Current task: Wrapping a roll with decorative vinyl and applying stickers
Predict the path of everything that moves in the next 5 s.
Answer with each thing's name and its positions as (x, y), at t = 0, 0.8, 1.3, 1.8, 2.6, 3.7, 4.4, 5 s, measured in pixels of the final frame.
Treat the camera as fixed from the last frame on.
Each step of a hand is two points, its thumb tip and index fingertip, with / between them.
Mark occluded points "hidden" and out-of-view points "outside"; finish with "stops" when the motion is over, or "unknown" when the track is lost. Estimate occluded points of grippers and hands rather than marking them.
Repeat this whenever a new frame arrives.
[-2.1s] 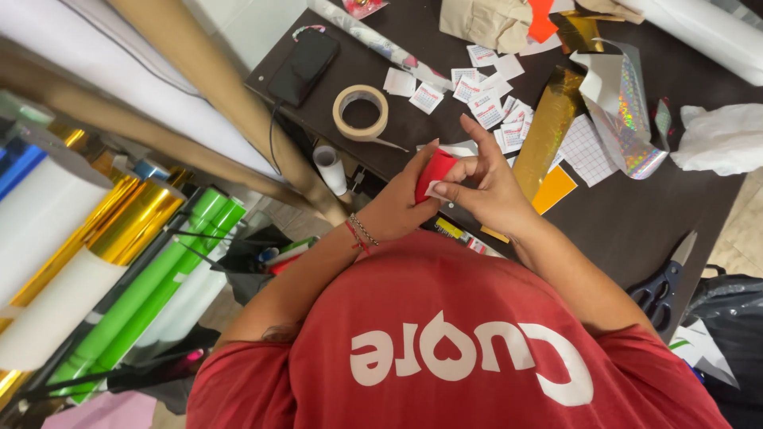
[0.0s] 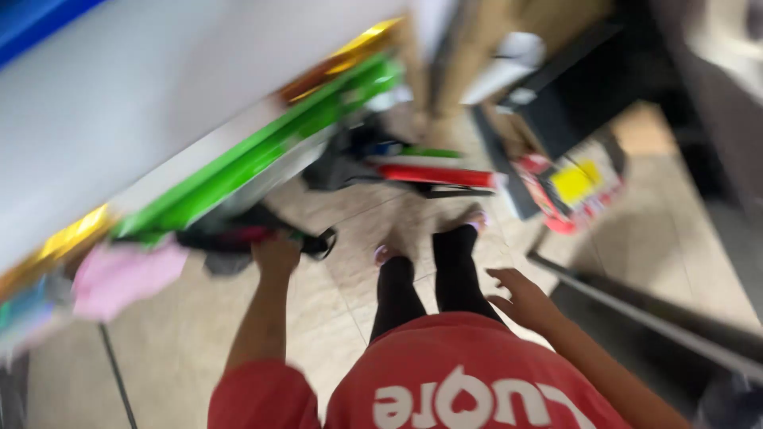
grid-backed vinyl square: outside outside outside outside outside outside (486, 195) (373, 172)
left hand: (302, 242)/(293, 241) (746, 222)/(708, 239) outside outside outside outside (461, 198)/(452, 187) (346, 196)/(344, 187)
right hand: (490, 299)/(488, 272) outside (761, 302)/outside outside outside outside (514, 203)/(512, 192) (392, 175)/(395, 167)

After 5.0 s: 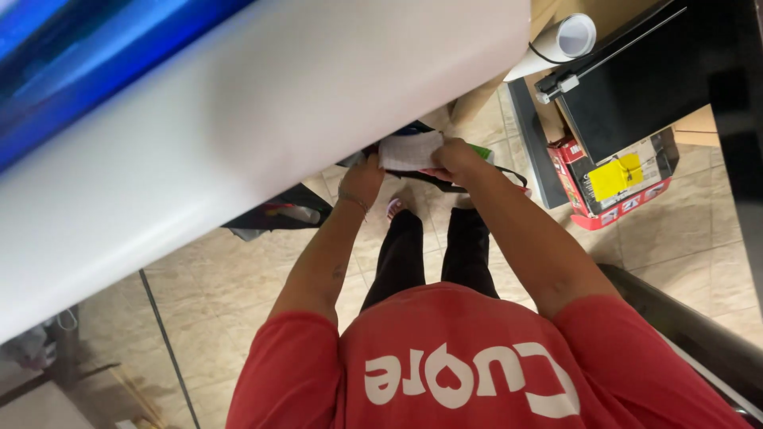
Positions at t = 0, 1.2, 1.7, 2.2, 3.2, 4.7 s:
neon orange vinyl scrap: outside outside outside outside outside (696, 396)
left hand: (379, 174)/(378, 164) (363, 189)/(371, 183) unknown
right hand: (432, 158)/(435, 147) (379, 171)/(377, 175) outside outside outside outside

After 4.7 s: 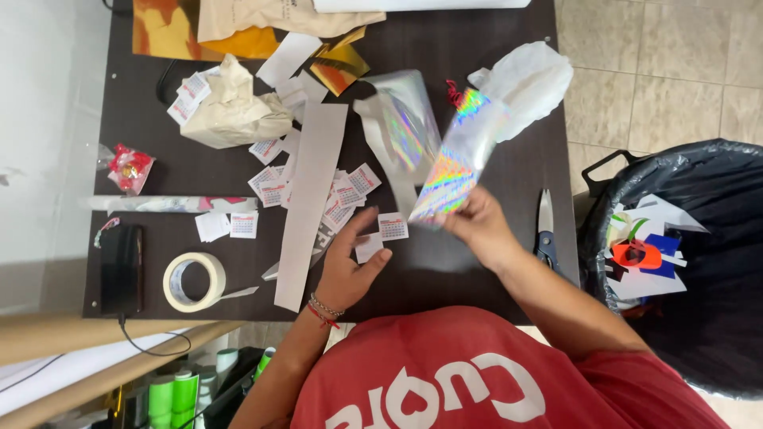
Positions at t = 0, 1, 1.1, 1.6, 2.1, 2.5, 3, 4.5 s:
holographic vinyl sheet: (417, 143) (379, 241) (360, 244) (366, 258) (334, 293) (335, 286) (346, 284) (354, 283)
dark blue scissors: (545, 236) (545, 236) (545, 236) (549, 246) (551, 239) (556, 257) (482, 316) (434, 277)
left hand: (390, 252)/(373, 211) (352, 273)/(355, 277) (341, 281)/(343, 286) (350, 301)/(353, 280) (317, 318)/(328, 274) (311, 300)/(324, 254) (332, 285)/(344, 234) (365, 285)/(363, 201)
right hand: (433, 220)/(437, 199) (614, 297)/(567, 299) (620, 323)/(561, 314) (532, 281)/(550, 257) (545, 284)/(570, 265) (562, 308)/(583, 289) (502, 398)/(470, 301) (447, 335)/(444, 293)

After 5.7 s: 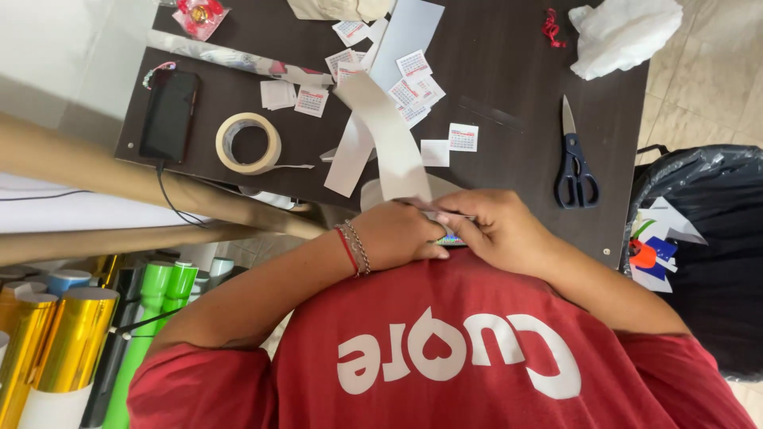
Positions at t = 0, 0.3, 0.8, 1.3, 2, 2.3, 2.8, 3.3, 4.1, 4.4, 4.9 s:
holographic vinyl sheet: (423, 209) (433, 221) (432, 220) (410, 208) (438, 210) (429, 216) (432, 220) (426, 224) (436, 231) (436, 231) (432, 236)
left hand: (447, 252)/(428, 244) (439, 262)/(425, 264) (432, 242)/(435, 237) (424, 192)/(426, 187) (434, 238)/(427, 217) (426, 241)/(419, 218) (418, 235)/(405, 236) (421, 236)/(422, 219) (425, 245)/(429, 228) (426, 254)/(427, 242) (425, 252)/(423, 227)
right hand: (438, 218)/(430, 215) (456, 238)/(442, 244) (458, 270)/(457, 257) (433, 240)/(416, 173) (440, 240)/(444, 225) (439, 240)/(444, 225) (442, 237)/(453, 231) (445, 218)/(454, 224) (439, 256)/(445, 240) (444, 256)/(448, 236) (442, 261)/(452, 226)

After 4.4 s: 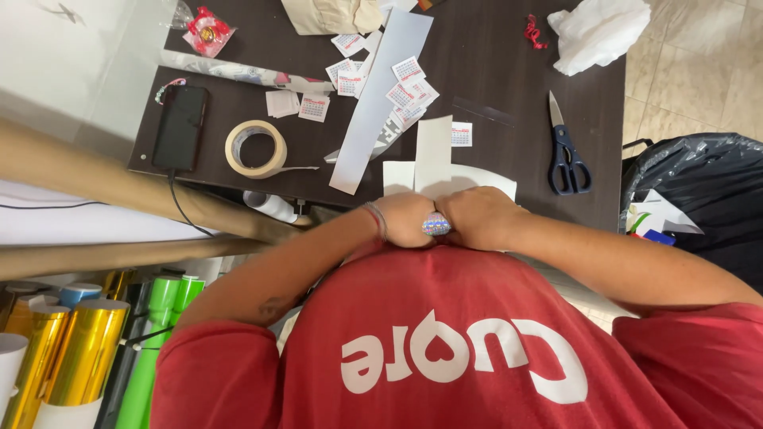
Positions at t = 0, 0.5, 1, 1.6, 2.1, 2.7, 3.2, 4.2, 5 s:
holographic vinyl sheet: (438, 219) (434, 224) (442, 231) (441, 213) (438, 214) (422, 219) (418, 220) (418, 214) (262, 173)
left hand: (429, 242)/(429, 232) (428, 240)/(425, 217) (430, 243)/(431, 220) (423, 215)/(428, 198) (421, 220)/(426, 201) (404, 224)/(402, 211) (395, 227)/(397, 214) (394, 225)/(396, 200) (247, 209)/(234, 189)
right hand: (447, 241)/(450, 224) (446, 247)/(452, 213) (454, 259)/(451, 254) (441, 230)/(445, 215) (445, 233)/(450, 214) (440, 230)/(440, 210) (431, 245)/(430, 224) (442, 232)/(440, 222) (313, 166)/(311, 153)

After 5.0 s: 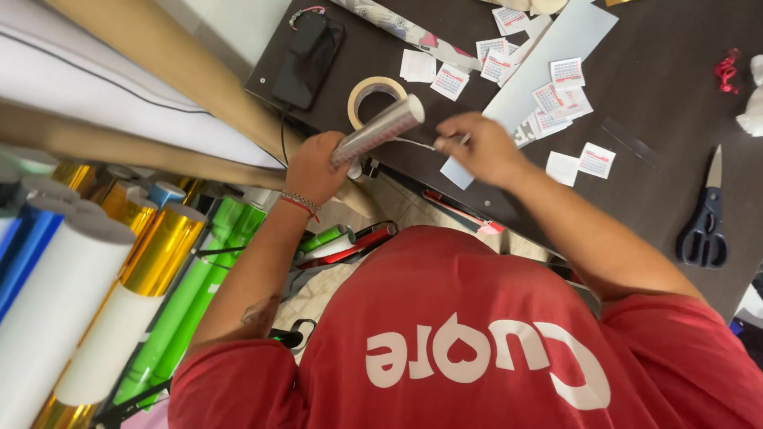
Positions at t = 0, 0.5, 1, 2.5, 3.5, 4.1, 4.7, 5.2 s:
holographic vinyl sheet: (377, 131) (385, 140) (419, 86) (506, 125) (525, 127) (536, 50) (513, 69) (522, 87)
piece of masking tape: hidden hidden (424, 120) (458, 153) (466, 168) (493, 94) (506, 91) (509, 113)
left hand: (348, 163)/(345, 139) (352, 137)/(360, 120) (390, 117)/(382, 97) (445, 120)/(451, 93) (466, 142)/(485, 118) (461, 101)/(496, 38) (501, 138)/(521, 64) (506, 163)/(545, 80)
right hand: (440, 144)/(442, 128) (401, 140)/(407, 126) (452, 124)/(442, 111) (461, 164)/(493, 168) (463, 139)/(491, 149) (492, 113)/(534, 83) (518, 115)/(558, 76) (526, 127)/(534, 130)

